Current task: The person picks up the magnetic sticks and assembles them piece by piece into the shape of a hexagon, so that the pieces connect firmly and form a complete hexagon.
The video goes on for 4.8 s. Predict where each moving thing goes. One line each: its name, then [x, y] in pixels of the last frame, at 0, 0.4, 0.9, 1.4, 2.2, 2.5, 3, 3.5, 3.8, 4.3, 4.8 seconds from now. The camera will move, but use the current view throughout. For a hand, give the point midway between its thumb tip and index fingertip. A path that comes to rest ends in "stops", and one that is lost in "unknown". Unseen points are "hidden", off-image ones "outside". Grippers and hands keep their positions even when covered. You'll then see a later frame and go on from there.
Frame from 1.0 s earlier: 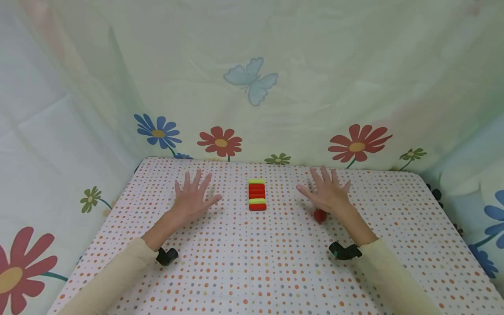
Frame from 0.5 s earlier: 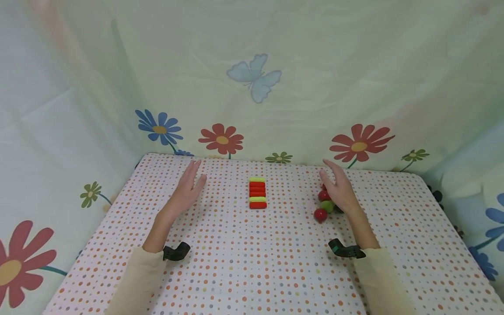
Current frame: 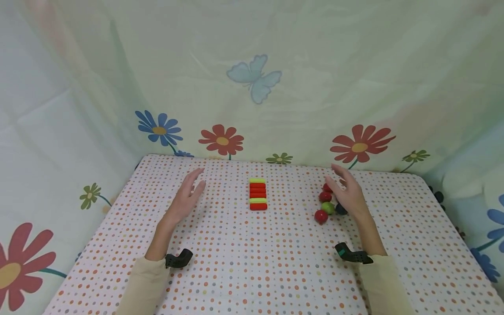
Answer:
red magnetic stick: [258, 207] [258, 207] [258, 207] [258, 207] [259, 207] [259, 207] [256, 204] [245, 197] [241, 194] [238, 196] [236, 199]
red magnetic ball: hidden [342, 197] [342, 197] [342, 197] [342, 196] [346, 193] [360, 189] [373, 190] [371, 190] [368, 189] [375, 190]
left hand: [216, 176] [246, 193] [262, 208] [268, 208] [268, 209] [268, 210] [265, 204] [256, 196] [252, 192] [250, 195] [247, 198]
right hand: [341, 171] [352, 177] [356, 186] [353, 189] [353, 191] [359, 187] [375, 182] [389, 181] [387, 183] [384, 183] [389, 184]

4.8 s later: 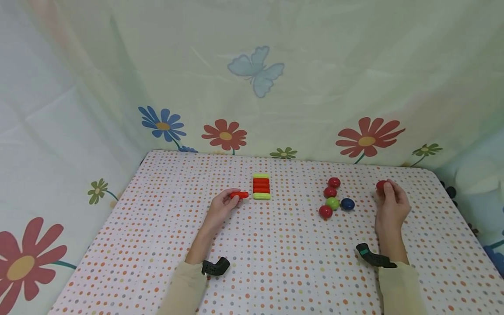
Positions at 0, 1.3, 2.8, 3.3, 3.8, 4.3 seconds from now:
red magnetic stick: [239, 195] [240, 195] [226, 199] [216, 200] stops
red magnetic ball: [382, 186] [342, 176] [256, 202] [239, 200] stops
left hand: [251, 193] [251, 194] [237, 196] [230, 199] stops
right hand: [397, 180] [357, 174] [269, 198] [252, 195] [247, 199] [247, 201]

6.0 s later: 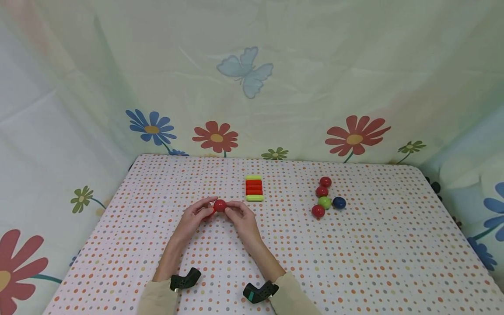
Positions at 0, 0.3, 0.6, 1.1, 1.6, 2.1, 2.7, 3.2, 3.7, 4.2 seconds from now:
yellow-green magnetic stick: [255, 198] [255, 198] [255, 198] [255, 198] [255, 198] [253, 198] [252, 202] [248, 203] [239, 203] [232, 208]
right hand: [236, 205] [235, 207] [234, 209] [253, 201] [264, 199] [263, 201] [262, 204] [258, 204] [247, 204] [241, 207]

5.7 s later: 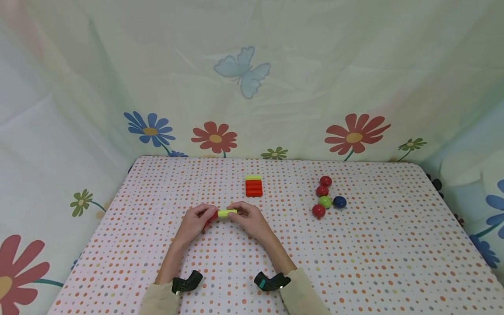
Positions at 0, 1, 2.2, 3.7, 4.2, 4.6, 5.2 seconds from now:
red magnetic stick: [206, 227] [199, 233] [196, 241] stops
dark blue magnetic ball: [339, 202] [339, 202] [339, 202] [340, 201] [352, 197] [354, 192] [286, 197]
right hand: [238, 211] [246, 204] [245, 209] [351, 199] [364, 195] [364, 191] [296, 195]

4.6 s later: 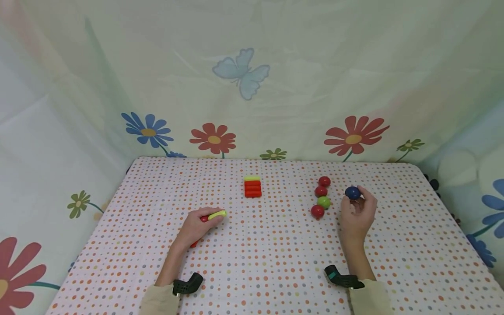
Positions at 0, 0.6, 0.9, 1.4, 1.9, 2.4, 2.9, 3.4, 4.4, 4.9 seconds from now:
red magnetic stick: [194, 244] [194, 244] [194, 245] [194, 244] [194, 245] [193, 245] [194, 245] [209, 249] [202, 250] [198, 256]
red magnetic ball: [204, 219] [204, 218] [204, 218] [204, 218] [205, 219] [204, 219] [202, 219] [205, 235] [201, 236] [197, 241]
yellow-green magnetic stick: [217, 214] [217, 213] [217, 213] [217, 214] [217, 214] [217, 215] [213, 215] [211, 212] [207, 214] [204, 230]
dark blue magnetic ball: [353, 192] [285, 198] [253, 205] [236, 209] [232, 210] [233, 211] [228, 208] [215, 203] [212, 204] [213, 210]
red magnetic stick: [253, 194] [253, 194] [253, 194] [253, 194] [253, 194] [253, 194] [253, 194] [253, 194] [251, 203] [242, 204]
left hand: [234, 214] [233, 213] [233, 213] [234, 213] [234, 214] [235, 216] [232, 214] [225, 204] [226, 203] [230, 210]
right hand: [363, 192] [295, 196] [263, 202] [245, 207] [243, 208] [252, 203] [257, 202] [261, 200] [260, 203] [251, 203]

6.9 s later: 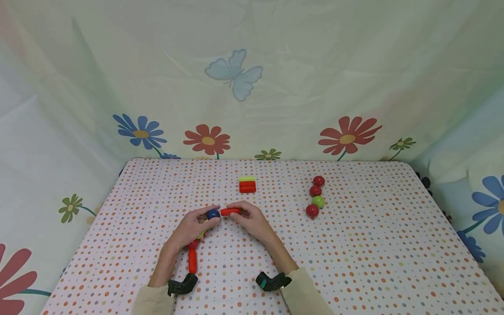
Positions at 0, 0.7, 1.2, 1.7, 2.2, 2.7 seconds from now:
dark blue magnetic ball: [213, 214] [211, 214] [202, 213] stops
red magnetic stick: [230, 212] [226, 211] [218, 212] [214, 209] stops
right hand: [239, 210] [244, 203] [247, 202] [249, 203] [248, 204] [258, 203]

